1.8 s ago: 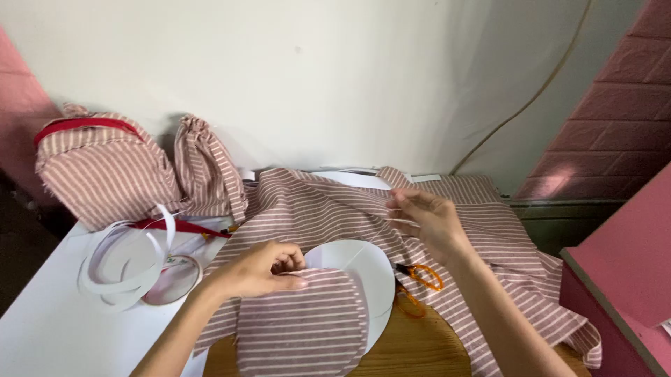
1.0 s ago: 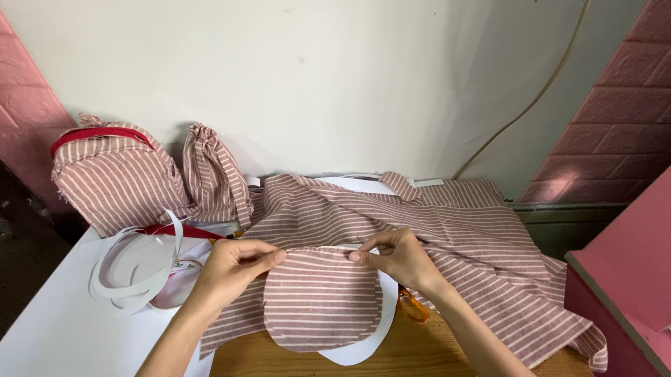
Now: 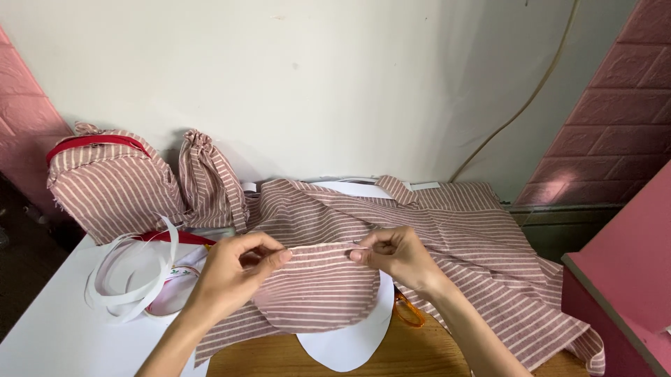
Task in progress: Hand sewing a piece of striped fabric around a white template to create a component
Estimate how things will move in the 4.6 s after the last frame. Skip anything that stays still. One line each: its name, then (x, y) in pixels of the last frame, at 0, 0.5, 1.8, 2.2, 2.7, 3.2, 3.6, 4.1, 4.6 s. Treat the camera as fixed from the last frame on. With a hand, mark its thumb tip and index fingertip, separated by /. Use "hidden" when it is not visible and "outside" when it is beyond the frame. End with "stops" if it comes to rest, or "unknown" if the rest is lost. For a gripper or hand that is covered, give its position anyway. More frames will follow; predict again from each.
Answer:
rounded striped fabric piece: (318, 287) (292, 327) (343, 299) stops
sewing needle with thread: hidden hidden (360, 241) (347, 250) (348, 249) stops
left hand: (291, 257)/(289, 259) outside/(363, 352) (335, 252)/(338, 247) (336, 249)/(339, 241) (341, 253)/(340, 243) stops
right hand: (353, 259)/(354, 260) (361, 203)/(345, 201) (372, 249)/(368, 245) (350, 257)/(346, 259) (352, 256)/(347, 252) (351, 257)/(347, 254) (352, 256)/(349, 253) (352, 252)/(346, 252) (354, 254)/(353, 248)

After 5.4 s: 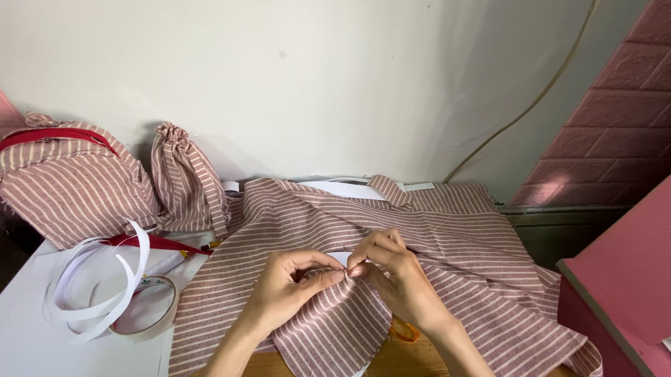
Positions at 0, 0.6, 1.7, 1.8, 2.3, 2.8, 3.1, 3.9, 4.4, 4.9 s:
rounded striped fabric piece: (332, 327) (324, 322) (327, 315) (328, 316) (330, 316) (325, 315) (325, 324) stops
sewing needle with thread: (348, 271) (350, 264) (341, 252) (341, 251) (344, 251) (344, 256) (347, 266) stops
left hand: (343, 279)/(345, 270) (339, 274)/(343, 271) (331, 266)/(331, 248) (328, 266)/(329, 247) (330, 264)/(329, 251) (329, 267)/(334, 259) (336, 279)/(343, 273) (336, 281)/(343, 275) (336, 285)/(342, 276) (335, 277)/(338, 271)
right hand: (357, 270)/(349, 272) (359, 262)/(353, 262) (349, 266)/(347, 251) (348, 264)/(346, 251) (351, 258)/(348, 251) (353, 257)/(349, 256) (355, 265)/(352, 262) (353, 264)/(350, 264) (360, 274)/(355, 264) (355, 273)/(356, 266)

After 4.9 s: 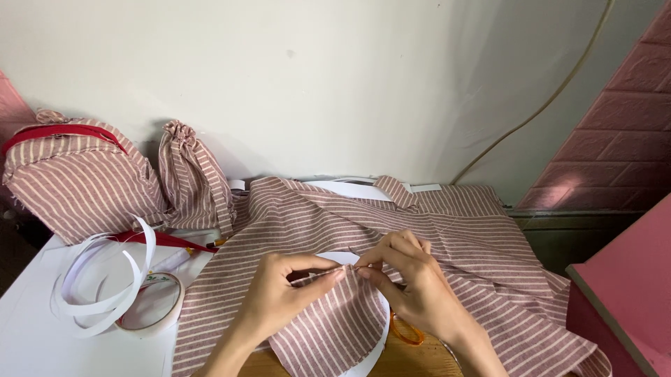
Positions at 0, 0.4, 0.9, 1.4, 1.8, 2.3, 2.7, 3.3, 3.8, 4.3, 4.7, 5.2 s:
rounded striped fabric piece: (331, 323) (336, 318) (336, 292) (328, 287) (321, 305) (315, 309) (319, 309) (321, 319) (322, 313) (328, 327) stops
sewing needle with thread: (355, 268) (349, 259) (370, 268) (359, 260) (364, 257) (354, 266) (351, 263) (350, 276) (351, 265) (353, 271) stops
left hand: (340, 279)/(343, 273) (337, 278)/(338, 261) (363, 289)/(361, 280) (327, 278)/(332, 256) (343, 291)/(347, 275) (341, 281)/(340, 270) (340, 275)/(341, 262) (339, 286)/(343, 274) (335, 279)/(337, 265) (340, 286)/(340, 269) stops
right hand: (360, 276)/(361, 269) (356, 265)/(352, 257) (375, 265)/(368, 260) (366, 261)/(359, 253) (372, 260)/(368, 252) (356, 270)/(355, 264) (356, 268)/(355, 259) (348, 278)/(347, 282) (356, 274)/(353, 266) (356, 278)/(354, 271) stops

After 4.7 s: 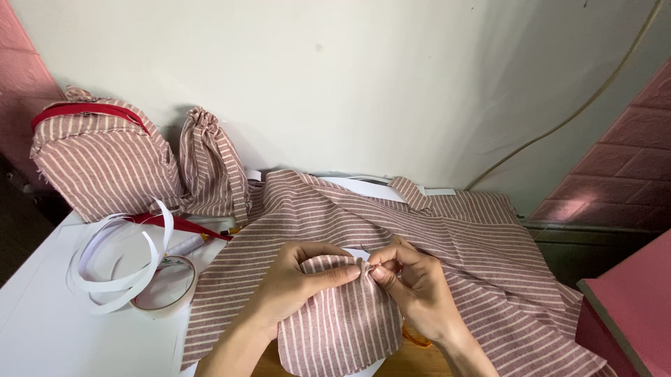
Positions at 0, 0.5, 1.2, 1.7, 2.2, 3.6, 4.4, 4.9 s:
rounded striped fabric piece: (341, 317) (341, 318) (342, 307) (341, 280) (326, 277) (359, 268) (345, 301) (344, 304)
left hand: (357, 276)/(354, 266) (355, 276)/(353, 267) (354, 271)/(356, 258) (363, 277)/(366, 267) (368, 284)/(365, 276) (354, 274)/(360, 268) (368, 283)/(367, 282) (361, 284)/(364, 273)
right hand: (372, 271)/(366, 266) (372, 272)/(368, 268) (374, 267)/(369, 261) (377, 262)/(374, 252) (377, 263)/(376, 263) (394, 253)/(375, 268) (379, 273)/(377, 272) (384, 273)/(382, 271)

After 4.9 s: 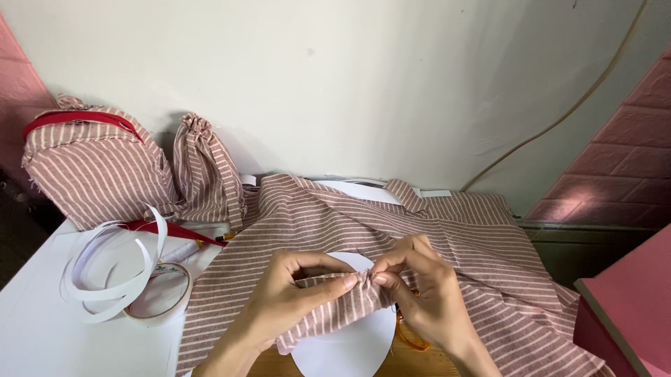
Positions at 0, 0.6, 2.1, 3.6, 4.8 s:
rounded striped fabric piece: (338, 308) (337, 310) (356, 287) (327, 319) (322, 309)
sewing needle with thread: (371, 275) (366, 275) (382, 264) (363, 271) (361, 265)
left hand: (354, 288)/(357, 277) (354, 284)/(357, 270) (341, 270)/(366, 259) (352, 279)/(352, 270) (349, 274)/(345, 260)
right hand: (377, 276)/(376, 274) (373, 275)/(372, 270) (387, 264)/(384, 261) (365, 275)/(365, 269) (364, 271)/(364, 267)

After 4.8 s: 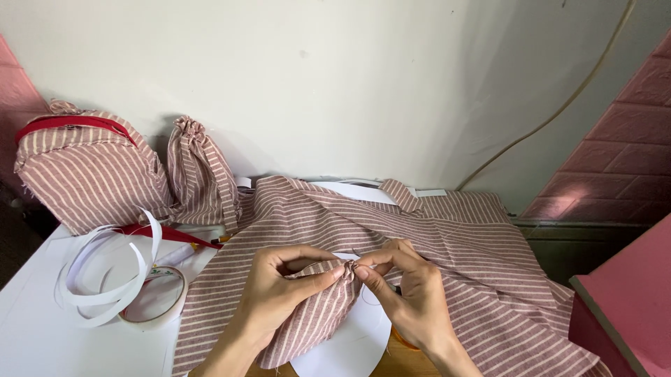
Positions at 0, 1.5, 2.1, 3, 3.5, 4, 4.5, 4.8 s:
rounded striped fabric piece: (317, 311) (329, 299) (323, 321) (325, 320) (325, 322) (326, 326) (327, 321) (331, 318)
sewing needle with thread: (354, 266) (363, 290) (356, 274) (353, 264) (357, 276) (361, 282) (361, 277) (359, 270)
left hand: (342, 275)/(339, 261) (337, 296)/(346, 283) (345, 283)/(344, 270) (347, 279)/(349, 265) (347, 281)/(350, 273) (354, 285)/(358, 285) (349, 281)/(355, 272) (347, 279)/(352, 266)
right hand: (357, 271)/(358, 268) (369, 279)/(365, 281) (358, 278)/(359, 271) (357, 272)/(355, 251) (359, 277)/(356, 274) (362, 287)/(363, 278) (363, 282)/(361, 272) (365, 277)/(366, 269)

